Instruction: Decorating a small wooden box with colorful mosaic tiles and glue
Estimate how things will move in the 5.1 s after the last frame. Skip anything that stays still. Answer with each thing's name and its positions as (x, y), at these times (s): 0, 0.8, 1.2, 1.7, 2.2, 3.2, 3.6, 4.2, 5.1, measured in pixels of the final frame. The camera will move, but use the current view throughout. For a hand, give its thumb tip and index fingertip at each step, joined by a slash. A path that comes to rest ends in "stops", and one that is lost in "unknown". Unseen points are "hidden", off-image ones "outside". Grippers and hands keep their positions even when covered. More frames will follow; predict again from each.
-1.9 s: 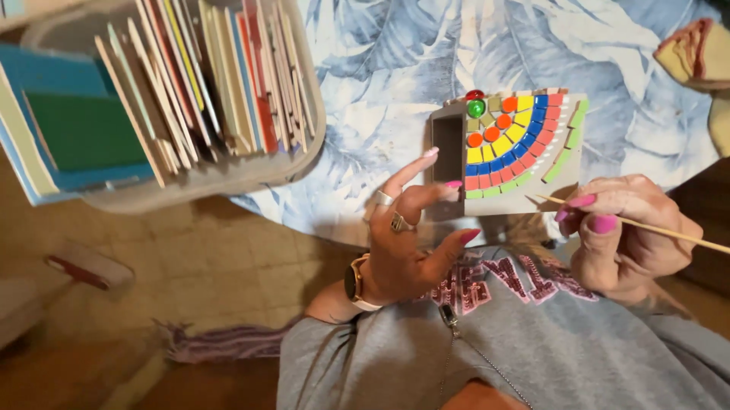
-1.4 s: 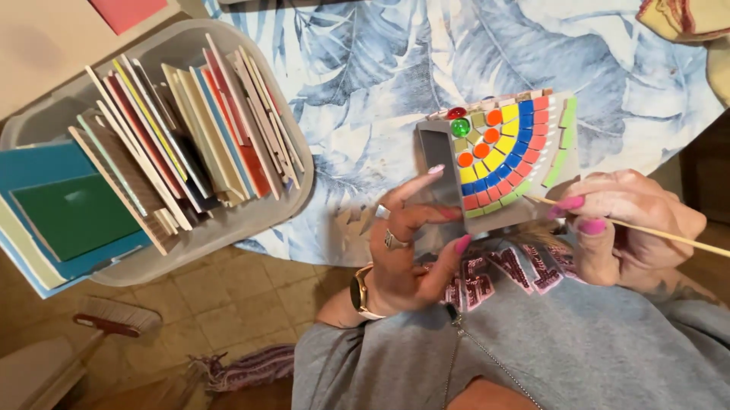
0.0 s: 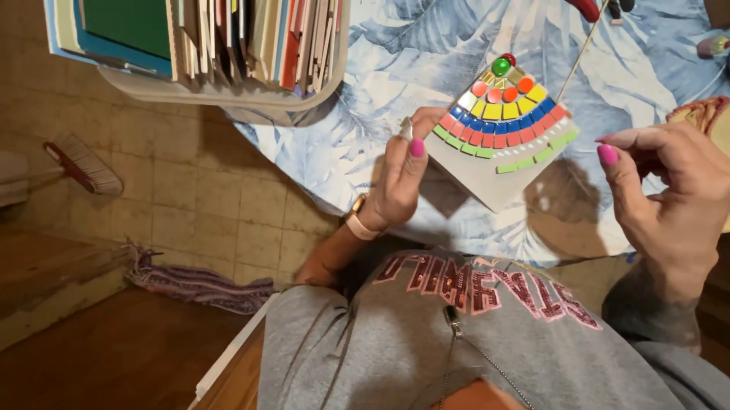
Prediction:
light green mosaic tile: (506, 169) (489, 168) (492, 164) (496, 154) (494, 150) stops
left hand: (422, 143)/(458, 118) (368, 163)/(392, 117) (370, 217)/(390, 157) (387, 235)/(409, 173) (389, 246)/(416, 183) stops
right hand: (605, 140)/(608, 141) (488, 170)/(507, 156) (490, 166)/(507, 149) (492, 153)/(515, 141) (493, 148)/(515, 145) (494, 149)/(517, 144) (495, 149)/(518, 144) (495, 149)/(518, 144) (494, 160)/(502, 147)

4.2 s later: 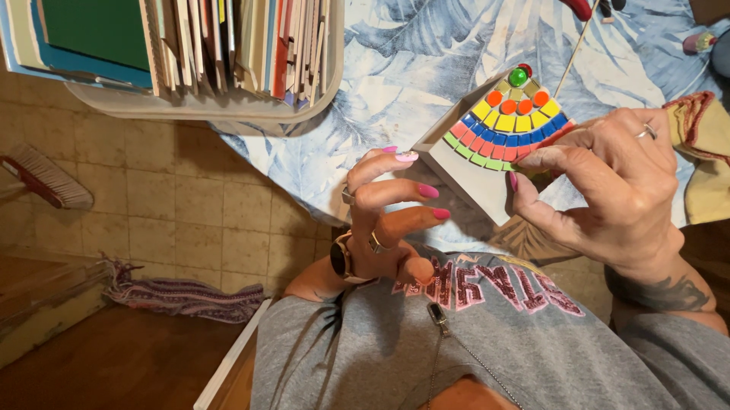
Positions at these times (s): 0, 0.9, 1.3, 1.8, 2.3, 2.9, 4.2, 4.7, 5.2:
light green mosaic tile: hidden hidden (536, 177) (534, 177) (532, 167) stops
left hand: (420, 284)/(439, 210) (418, 287)/(440, 214) (423, 287)/(445, 214) (434, 289)/(452, 217) stops
right hand: (514, 167)/(537, 161) (513, 178)/(521, 165) (594, 169)/(596, 148) (531, 176)/(550, 170) (528, 167)/(555, 156) (531, 166)/(548, 157) (541, 177)/(536, 174) (542, 175)/(539, 172) (545, 173)/(543, 168)

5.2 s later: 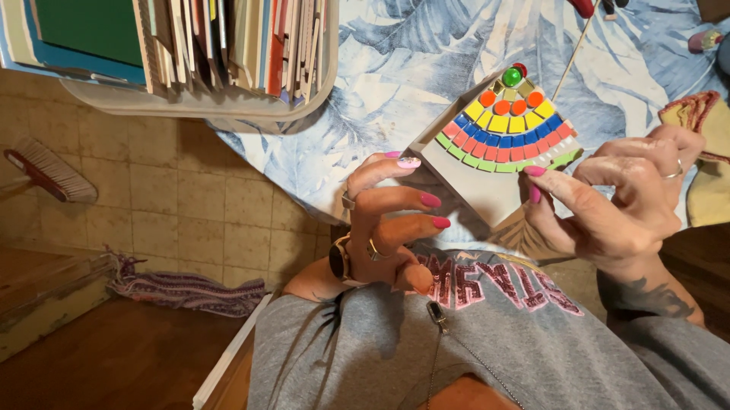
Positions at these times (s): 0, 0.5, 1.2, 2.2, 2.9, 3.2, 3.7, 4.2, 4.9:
wooden skewer: (575, 50) (575, 50) (575, 50) (575, 50) (575, 50) (575, 50) (575, 50) (651, 118) (638, 48)
light green mosaic tile: (552, 166) (552, 166) (529, 185) (532, 172) (530, 173) (539, 167) stops
left hand: (418, 292)/(440, 220) (524, 230)/(451, 174) (491, 225)/(436, 147) (489, 216)/(439, 153) (489, 215)/(443, 152) (488, 241)/(431, 158) (469, 298)/(475, 224) (504, 282)/(496, 204) (521, 270)/(507, 180)
right hand: (538, 176)/(536, 170) (607, 163)/(603, 147) (527, 185)/(545, 170) (531, 171)/(557, 163) (538, 176)/(558, 168) (617, 120)/(613, 127) (566, 173)/(577, 173) (673, 106)/(628, 72) (598, 80)/(572, 90)

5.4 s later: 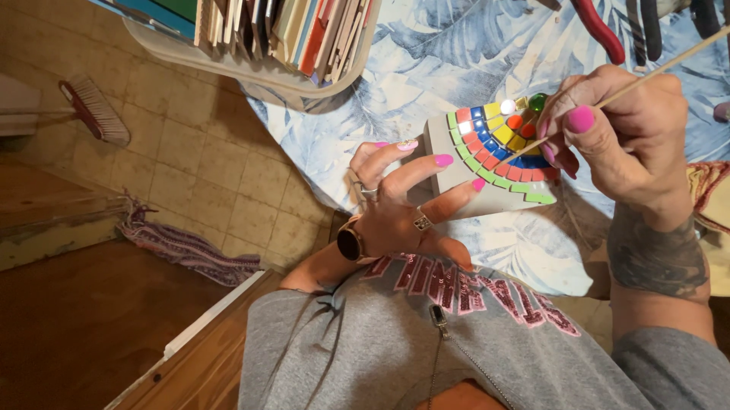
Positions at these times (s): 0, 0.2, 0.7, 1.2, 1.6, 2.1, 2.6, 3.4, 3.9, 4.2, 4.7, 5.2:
wooden skewer: (616, 95) (614, 96) (615, 99) (620, 96) (629, 92) (627, 94) (625, 97) (623, 99) (624, 100) (624, 100) (644, 96) (641, 96)
left hand: (470, 274)/(476, 190) (471, 275)/(477, 189) (469, 274)/(475, 190) (476, 281)/(478, 196) (494, 287)/(501, 200) (495, 286)/(497, 196) (492, 283)/(495, 199) (491, 286)/(491, 199) (491, 285)/(491, 201) (490, 288)/(490, 202) (510, 297)/(516, 204) (513, 292)/(514, 198)
right hand: (571, 111)/(550, 125) (574, 111)/(557, 122) (571, 114)/(551, 128) (583, 109)/(559, 120) (581, 111)/(560, 137) (586, 111)/(564, 130) (585, 112)/(565, 135) (581, 114)/(560, 137) (581, 116)/(562, 134) (585, 115)/(564, 133) (602, 121)/(583, 136) (592, 121)/(577, 145)

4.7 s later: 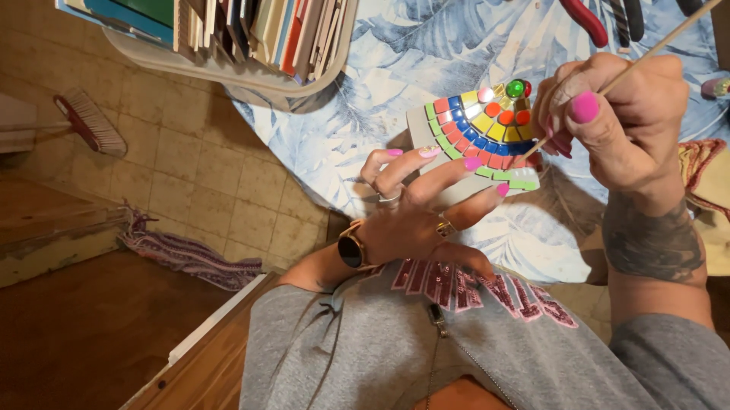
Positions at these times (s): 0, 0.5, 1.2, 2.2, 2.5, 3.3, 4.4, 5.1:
wooden skewer: (622, 75) (617, 76) (615, 81) (616, 88) (617, 89) (616, 115) (551, 128) (563, 102)
left hand: (496, 285)/(497, 191) (500, 280)/(496, 186) (500, 282)/(498, 185) (499, 283)/(497, 186) (498, 283)/(496, 187) (498, 284)/(491, 190) (446, 257)/(445, 209) (447, 259)/(447, 202)
right hand: (575, 102)/(560, 119) (565, 103)/(555, 128) (566, 102)/(554, 131) (572, 107)/(557, 124) (570, 106)/(557, 130) (569, 125)/(556, 139) (524, 194)/(538, 170) (531, 177)/(547, 165)

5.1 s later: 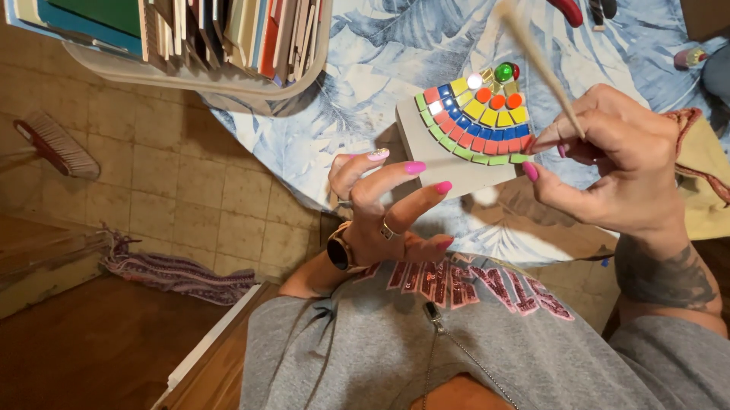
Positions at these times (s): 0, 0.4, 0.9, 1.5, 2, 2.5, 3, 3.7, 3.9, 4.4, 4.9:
wooden skewer: (550, 80) (635, 156) (628, 167) (626, 146) (609, 125) (629, 145) (616, 143) (616, 138) (620, 131) (624, 128) (623, 135)
left hand: (450, 248)/(445, 190) (448, 244)/(442, 189) (454, 246)/(453, 194) (453, 246)/(452, 190) (452, 245)/(451, 190) (489, 246)/(488, 188) (491, 243)/(477, 175) (502, 253)/(492, 178) (509, 255)/(505, 176) (519, 264)/(509, 170) (517, 265)/(517, 171)
right hand: (524, 158)/(539, 144) (560, 159)/(556, 151) (554, 156)/(536, 152) (555, 149)/(537, 142) (536, 151)/(534, 143) (671, 150)/(609, 138) (614, 146)/(561, 143) (630, 134)/(572, 141) (629, 126)/(573, 138) (627, 122)/(571, 136) (647, 135)/(590, 141)

